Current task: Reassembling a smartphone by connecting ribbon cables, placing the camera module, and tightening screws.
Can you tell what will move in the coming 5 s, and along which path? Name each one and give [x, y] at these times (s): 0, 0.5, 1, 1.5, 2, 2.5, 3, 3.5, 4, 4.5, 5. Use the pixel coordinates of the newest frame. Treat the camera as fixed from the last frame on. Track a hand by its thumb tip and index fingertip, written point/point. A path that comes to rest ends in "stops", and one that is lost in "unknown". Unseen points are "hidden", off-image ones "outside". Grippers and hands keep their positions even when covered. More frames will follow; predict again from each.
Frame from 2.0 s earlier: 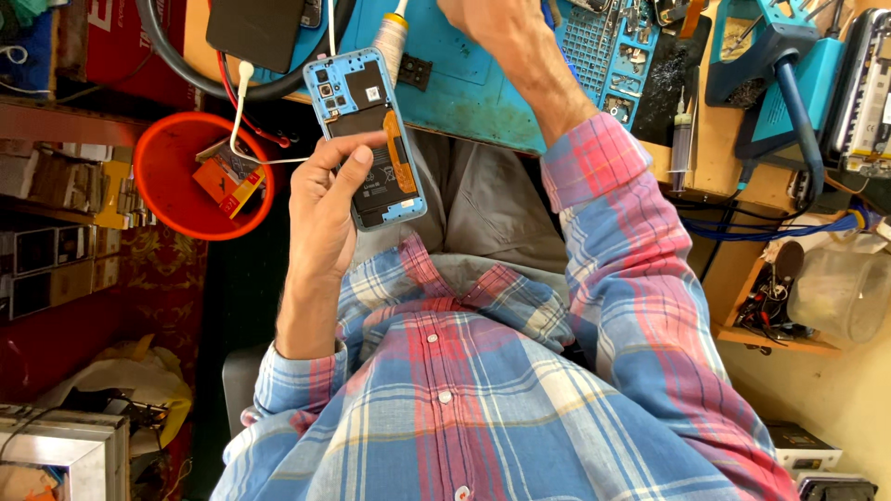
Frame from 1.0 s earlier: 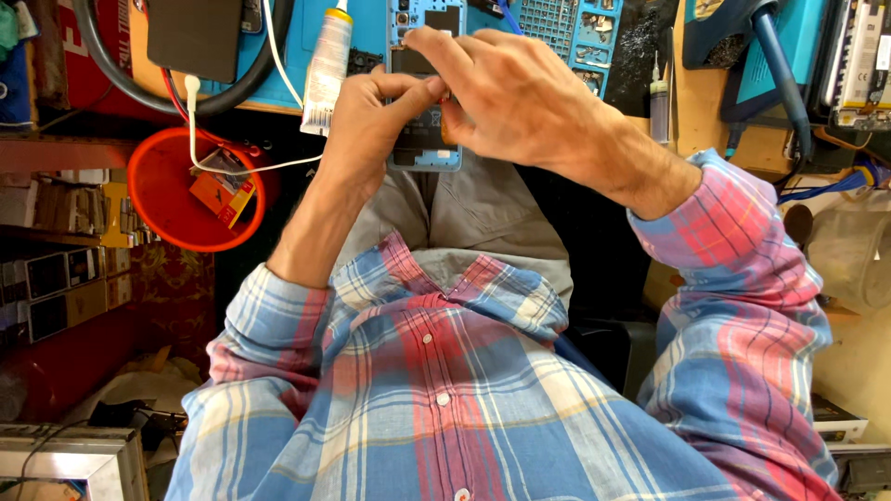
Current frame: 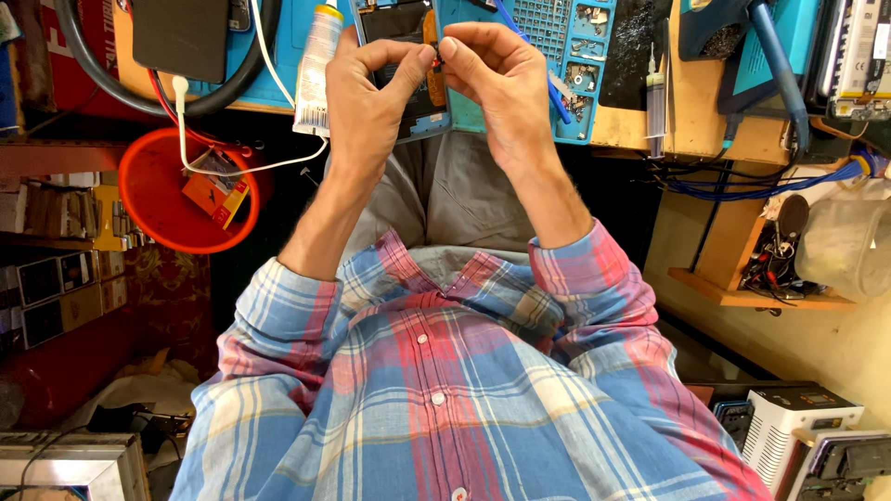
blue smartphone with back removed: [401, 58] [401, 60] [406, 71] [414, 98] [421, 133] [413, 113] [416, 110] [416, 113] [413, 113] [415, 117] [403, 114]
black SIM tray with red and white cards: [436, 60] [433, 55] [435, 59] [433, 90] [440, 117] [441, 103] [445, 95] [444, 95] [440, 96] [437, 108] [431, 116]
left hand: [431, 48]/[431, 54] [423, 47]/[428, 55] [421, 54]/[431, 65] [434, 101]/[428, 103] [442, 130]/[442, 137] [437, 114]/[439, 117] [442, 110]/[442, 109] [437, 108]/[438, 112] [435, 108]/[438, 108] [441, 118]/[436, 137] [430, 125]/[426, 130]
right hand: [445, 45]/[447, 35] [448, 47]/[450, 32] [440, 62]/[454, 38] [434, 89]/[443, 69] [446, 117]/[443, 98] [443, 110]/[445, 88] [444, 103]/[447, 80] [443, 105]/[446, 83] [446, 95]/[447, 80] [438, 100]/[438, 92] [433, 106]/[432, 102]

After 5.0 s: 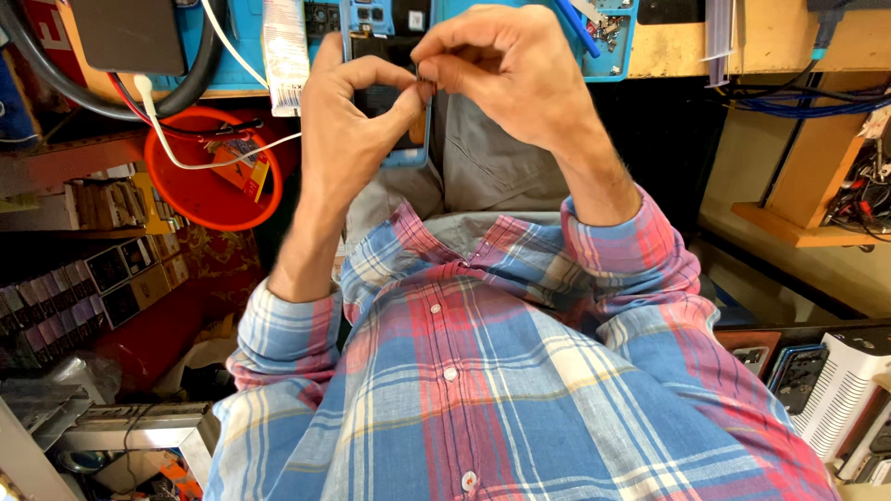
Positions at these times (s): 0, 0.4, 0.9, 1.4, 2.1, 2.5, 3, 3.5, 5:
blue smartphone with back removed: [387, 78] [389, 89] [367, 73] [368, 64] stops
black SIM tray with red and white cards: [420, 77] [409, 86] [389, 55] [390, 42] [391, 31] [391, 31] [389, 31] [395, 34] [417, 31]
left hand: [421, 87]/[418, 93] [416, 97]/[404, 113] [398, 65]/[385, 93] [398, 52]/[394, 64] [399, 44]/[394, 55] [399, 44]/[396, 50] [399, 45]/[397, 54] [407, 51]/[403, 57] [390, 38]/[399, 54]
right hand: [419, 64]/[418, 58] [439, 13]/[438, 16] outside/[473, 7] [445, 6]/[452, 7] [425, 43]/[421, 30] [420, 47]/[424, 32] [416, 53]/[421, 30] [414, 46]/[416, 41] [451, 21]/[441, 3]

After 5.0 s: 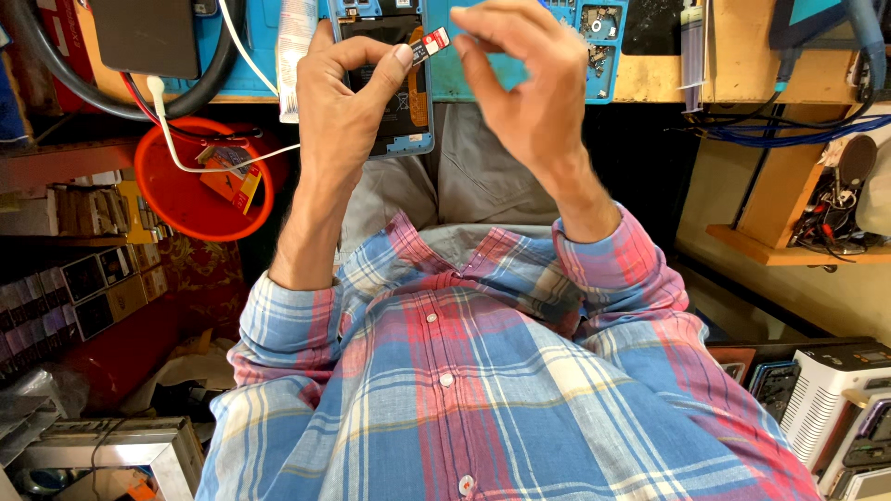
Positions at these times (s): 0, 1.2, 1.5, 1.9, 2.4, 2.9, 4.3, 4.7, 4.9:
blue smartphone with back removed: [381, 67] [388, 69] [387, 58] [395, 62] [415, 71] [409, 70] stops
black SIM tray with red and white cards: [429, 45] [470, 1] [435, 10] [461, 4] outside outside outside [455, 0] [464, 6]
left hand: [404, 48]/[410, 65] [402, 55]/[409, 37] [418, 32]/[417, 47] [406, 46]/outside [428, 63]/outside [424, 59]/outside [423, 66]/outside stops
right hand: [462, 35]/[455, 18] [489, 4]/outside [444, 38]/[447, 15] [478, 16]/outside outside [470, 7]/outside [470, 2]/outside [460, 7]/[457, 1] [467, 9]/[462, 10]

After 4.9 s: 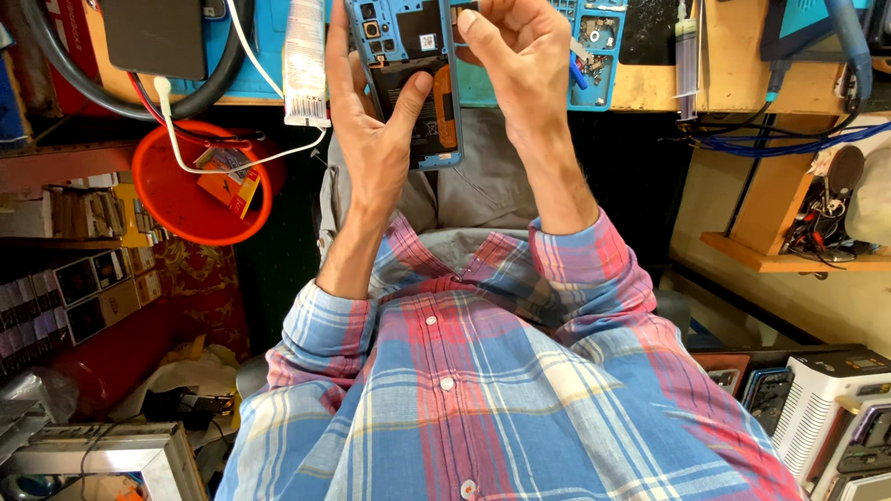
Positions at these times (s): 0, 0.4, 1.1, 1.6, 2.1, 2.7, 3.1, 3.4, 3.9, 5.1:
blue smartphone with back removed: [408, 81] [408, 81] [412, 85] [413, 84] [408, 81] [400, 79] [402, 85] [411, 87] [368, 84] [282, 165]
left hand: [423, 77]/[334, 12] [423, 76]/[335, 9] [425, 84]/[337, 11] [425, 81]/[343, 10] [420, 77]/[337, 11] [417, 73]/[328, 6] [416, 81]/[327, 14] [422, 89]/[340, 15] [381, 82]/[273, 23] [262, 169]/[271, 159]
right hand: [467, 18]/[462, 19] [483, 7]/outside [473, 27]/[474, 27] [475, 21]/[502, 22] [483, 11]/outside [484, 12]/[477, 0] [472, 24]/outside [468, 37]/[465, 1] [426, 85]/[413, 68] [344, 103]/[353, 92]

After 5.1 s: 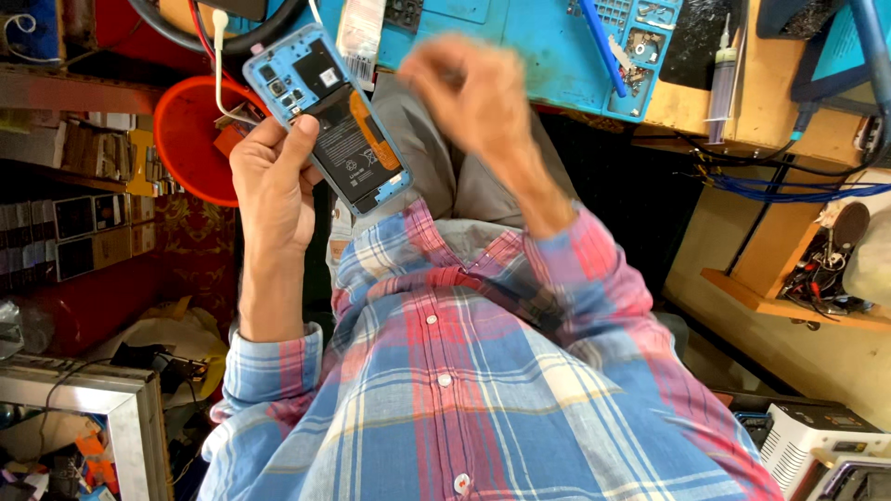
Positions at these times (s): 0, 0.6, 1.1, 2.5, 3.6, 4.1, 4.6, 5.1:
blue smartphone with back removed: [329, 120] [359, 117] [388, 107] [464, 140] [441, 121] [472, 151] stops
black camera module cover: [402, 14] [489, 8] [545, 42] hidden [547, 82] [488, 101] [486, 100] [476, 102]
left hand: [311, 119]/[318, 113] [343, 118]/[345, 85] [375, 105]/[378, 86] [452, 159]/[461, 128] [441, 133]/[429, 79] [476, 161]/[476, 112] [477, 163]/[476, 111] [460, 137]/[469, 111]
right hand: [400, 70]/[409, 63] [484, 24]/[492, 12] [563, 48]/[542, 7] [487, 156]/[490, 131] [546, 90]/[569, 31] [470, 121]/[494, 77] [467, 114]/[493, 73] [456, 119]/[511, 61]

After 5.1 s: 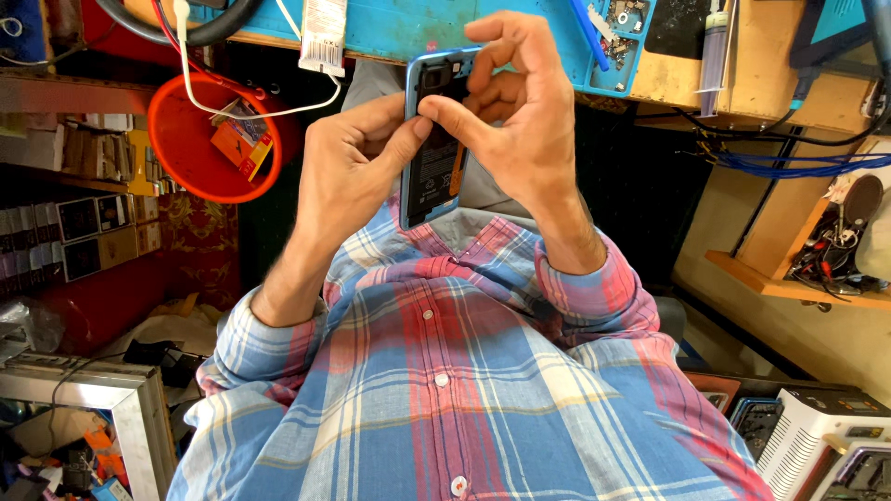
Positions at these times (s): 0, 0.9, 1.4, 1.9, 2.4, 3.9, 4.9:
blue smartphone with back removed: [436, 138] [378, 114] [368, 97] [431, 53] [446, 55] [459, 28] [459, 28]
black camera module cover: [436, 84] [331, 66] [303, 70] [366, 61] [380, 67] hidden hidden
left hand: [426, 122]/[437, 95] [352, 84]/[353, 66] [329, 73]/[341, 83] [388, 57]/[392, 55] [397, 61]/[395, 58] [427, 34]/[430, 23] outside
right hand: [423, 103]/[474, 38] outside unknown

